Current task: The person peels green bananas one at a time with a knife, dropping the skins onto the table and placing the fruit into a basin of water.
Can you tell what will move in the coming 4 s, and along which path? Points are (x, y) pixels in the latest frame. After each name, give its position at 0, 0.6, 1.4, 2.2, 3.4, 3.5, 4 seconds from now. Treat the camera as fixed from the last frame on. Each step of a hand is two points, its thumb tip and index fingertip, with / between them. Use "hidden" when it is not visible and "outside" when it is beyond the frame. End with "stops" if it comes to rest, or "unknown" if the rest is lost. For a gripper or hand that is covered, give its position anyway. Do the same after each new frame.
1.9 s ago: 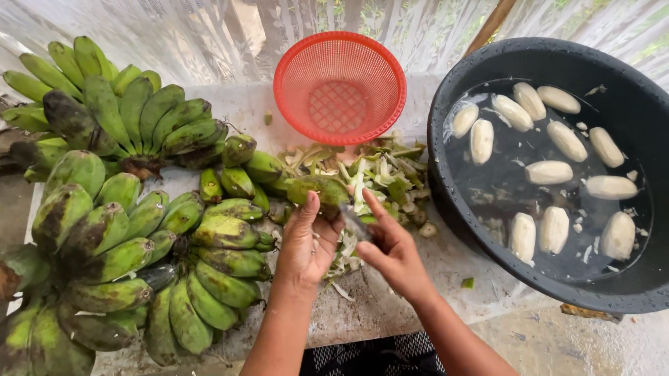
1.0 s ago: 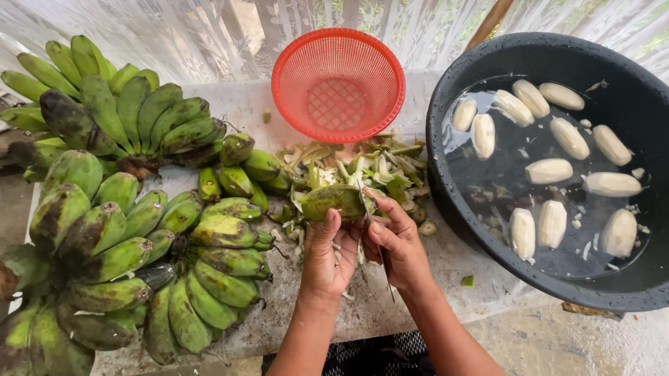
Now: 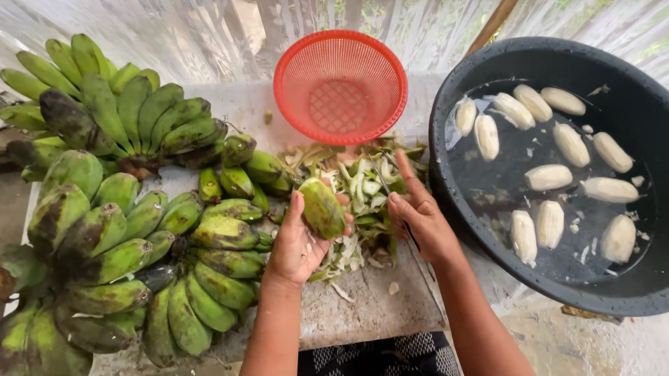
green banana: (321, 208) (334, 201) (336, 207) (338, 208) (330, 191) stops
kitchen knife: (402, 221) (366, 250) (374, 266) (377, 262) (361, 235) (361, 236) (367, 231)
left hand: (294, 194)/(327, 183) (304, 184)/(337, 178) (315, 195)/(335, 186) (329, 202)/(331, 185) (306, 178)/(321, 166) (307, 179)/(323, 167) (312, 185)/(317, 168)
right hand: (392, 198)/(399, 155) (358, 268)/(360, 209) (364, 249)/(358, 218) (365, 236)/(355, 206) (351, 252)/(356, 194) (352, 253)/(355, 195) (357, 241)/(352, 209)

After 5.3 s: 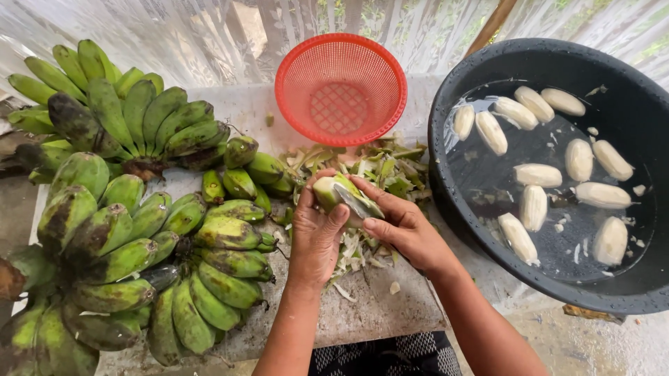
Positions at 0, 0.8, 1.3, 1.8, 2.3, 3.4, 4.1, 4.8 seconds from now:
green banana: (339, 198) (341, 202) (335, 197) (308, 197) (322, 199) (330, 209) (318, 203) (328, 204)
kitchen knife: (374, 221) (385, 228) (385, 229) (406, 239) (360, 234) (370, 231) (367, 240) (363, 233)
left hand: (344, 209)/(331, 175) (355, 216)/(343, 182) (316, 195)/(325, 174) (282, 191)/(299, 178) (306, 194)/(314, 177) (313, 201)/(333, 182) (292, 190)/(319, 179) (307, 194)/(326, 185)
right hand: (365, 225)/(355, 179) (385, 204)/(372, 196) (387, 205)/(367, 189) (386, 193)/(410, 146) (354, 255)/(349, 200) (357, 248)/(347, 193) (360, 242)/(349, 196) (357, 248)/(347, 213)

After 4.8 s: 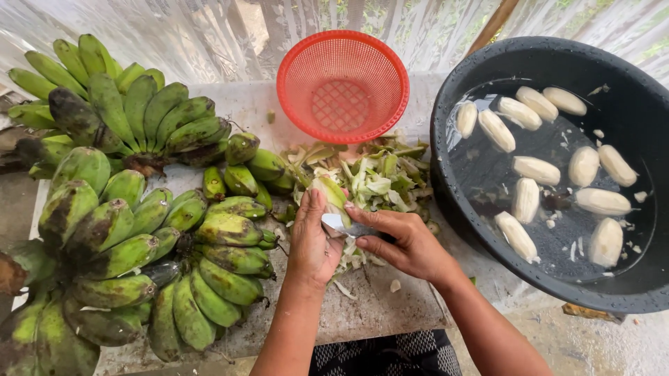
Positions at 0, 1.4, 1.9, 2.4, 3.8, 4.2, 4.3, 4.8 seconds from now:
kitchen knife: (366, 231) (379, 255) (379, 249) (390, 241) (371, 256) (362, 237) (363, 236) (370, 239)
left hand: (309, 191)/(329, 183) (326, 206)/(324, 175) (348, 214)/(336, 180) (297, 201)/(317, 174) (308, 198)/(321, 180) (313, 204)/(317, 175) (309, 203)/(316, 176) (316, 204)/(316, 175)
right hand: (359, 246)/(350, 210) (363, 237)/(355, 199) (374, 227)/(363, 206) (396, 209)/(369, 207) (358, 240)/(349, 207) (359, 250)/(354, 200) (359, 251)/(350, 202) (372, 221)/(352, 203)

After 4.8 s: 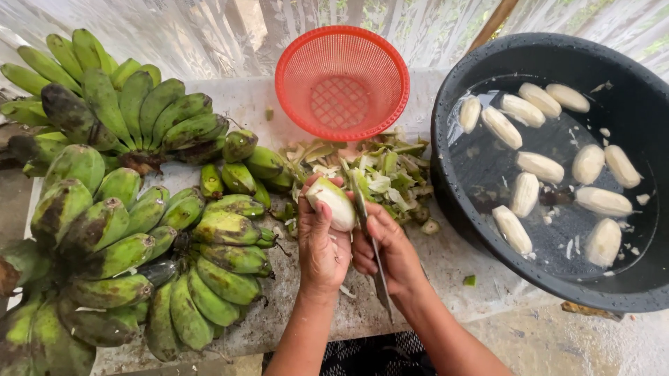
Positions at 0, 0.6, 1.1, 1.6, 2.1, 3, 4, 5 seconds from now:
green banana: (331, 204) (337, 197) (340, 201) (347, 208) (342, 188) (333, 185) (336, 195) (331, 188)
kitchen knife: (372, 240) (361, 225) (368, 222) (386, 231) (379, 222) (367, 217) (375, 237) (372, 217)
left hand: (318, 205)/(318, 175) (325, 211)/(330, 180) (337, 213)/(333, 181) (361, 219)/(350, 189) (312, 185)/(335, 165) (316, 184)/(320, 170) (333, 208)/(317, 181) (313, 185)/(319, 163)
right hand: (374, 222)/(354, 204) (350, 238)/(352, 179) (358, 231)/(353, 187) (372, 202)/(357, 195) (373, 211)/(370, 179) (357, 233)/(356, 176) (374, 208)/(357, 186) (364, 231)/(357, 190)

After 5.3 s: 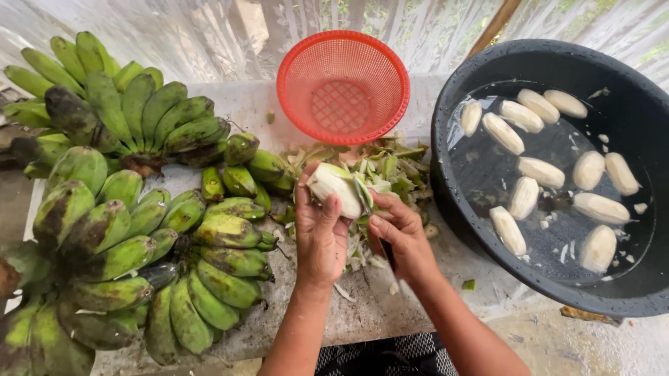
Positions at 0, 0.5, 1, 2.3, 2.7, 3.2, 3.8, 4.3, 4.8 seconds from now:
green banana: (338, 190) (340, 194) (346, 198) (325, 195) (333, 201) (332, 200) (333, 199) (336, 206) (325, 188)
kitchen knife: (382, 236) (384, 226) (387, 235) (356, 232) (378, 241) (365, 227) (370, 241) (400, 225) (361, 234)
left hand: (331, 197)/(317, 163) (335, 204)/(324, 170) (358, 214)/(342, 178) (308, 189)/(315, 171) (319, 201)/(315, 172) (316, 201)/(320, 168) (324, 200)/(321, 170) (327, 207)/(327, 174) (302, 183)/(307, 156)
right hand: (373, 220)/(367, 194) (373, 226)/(378, 165) (376, 219)/(364, 194) (348, 251)/(344, 201) (376, 226)/(366, 211) (359, 242)/(355, 190) (356, 224)/(349, 193) (405, 185)/(376, 176) (353, 255)/(360, 196)

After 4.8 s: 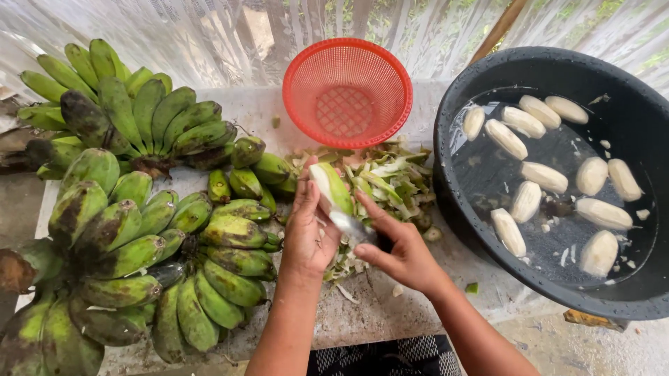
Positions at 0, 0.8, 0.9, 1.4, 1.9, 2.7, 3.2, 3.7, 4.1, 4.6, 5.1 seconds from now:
green banana: (331, 190) (338, 197) (339, 195) (334, 193) (335, 201) (343, 197) (343, 204) (348, 211) (344, 210) (310, 192) (331, 195)
kitchen knife: (366, 234) (373, 230) (376, 251) (370, 230) (368, 244) (374, 234) (378, 242) (383, 238) (393, 230) (417, 218) (376, 221)
left hand: (308, 185)/(314, 159) (318, 188)/(325, 168) (320, 191)/(323, 167) (319, 193)/(326, 166) (326, 204)/(322, 174) (343, 209)/(335, 176) (355, 220)/(335, 189) (366, 223)/(351, 207) (353, 223)/(342, 195) (293, 194)/(294, 176) (319, 194)/(313, 174)
right hand: (358, 255)/(365, 197) (357, 243)/(359, 202) (361, 237)/(360, 201) (360, 248)/(357, 196) (371, 230)/(358, 208) (360, 238)/(369, 176) (364, 235)/(352, 188) (376, 217)/(359, 198) (391, 202)/(362, 194) (420, 185)/(394, 171) (361, 231)/(381, 175)

